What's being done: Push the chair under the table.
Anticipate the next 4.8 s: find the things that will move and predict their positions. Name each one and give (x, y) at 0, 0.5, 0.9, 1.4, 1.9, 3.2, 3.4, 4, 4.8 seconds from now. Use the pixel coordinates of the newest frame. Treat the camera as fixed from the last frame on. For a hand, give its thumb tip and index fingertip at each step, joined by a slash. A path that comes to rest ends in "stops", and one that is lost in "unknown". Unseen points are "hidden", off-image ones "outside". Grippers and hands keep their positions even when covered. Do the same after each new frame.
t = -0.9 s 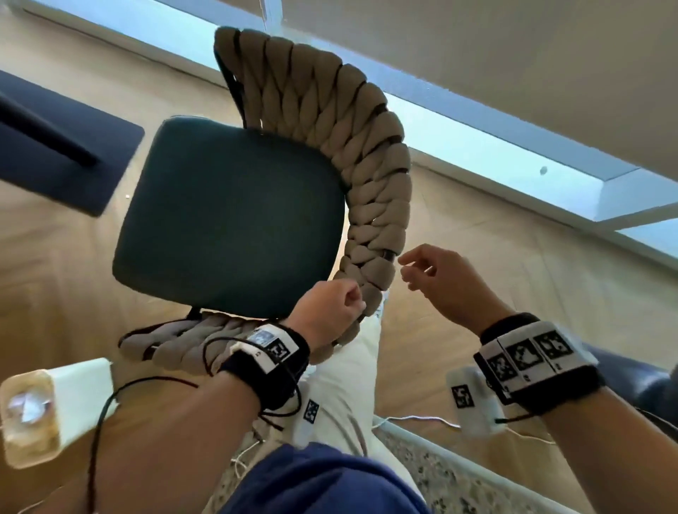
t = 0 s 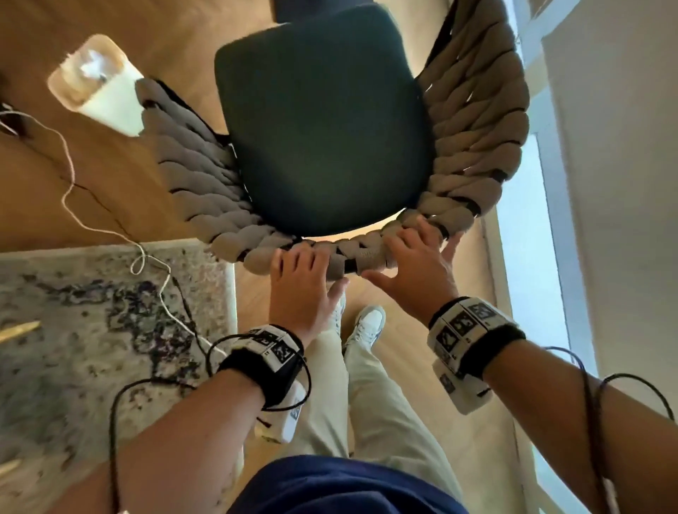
green chair with woven backrest: (337, 148) (339, 120) (335, 78) (319, 15) outside outside outside outside outside
left hand: (345, 281)/(326, 259) (353, 245)/(331, 235) (346, 202)/(329, 189) (323, 141)/(312, 125) (308, 80)/(298, 65) (240, 21)/(248, 36) (249, 25)/(257, 37) outside outside
right hand: (361, 272)/(385, 242) (366, 242)/(388, 220) (381, 200)/(387, 171) (363, 129)/(362, 117) (345, 69)/(347, 64) (389, 23)/(403, 32) (400, 22)/(416, 23) outside outside

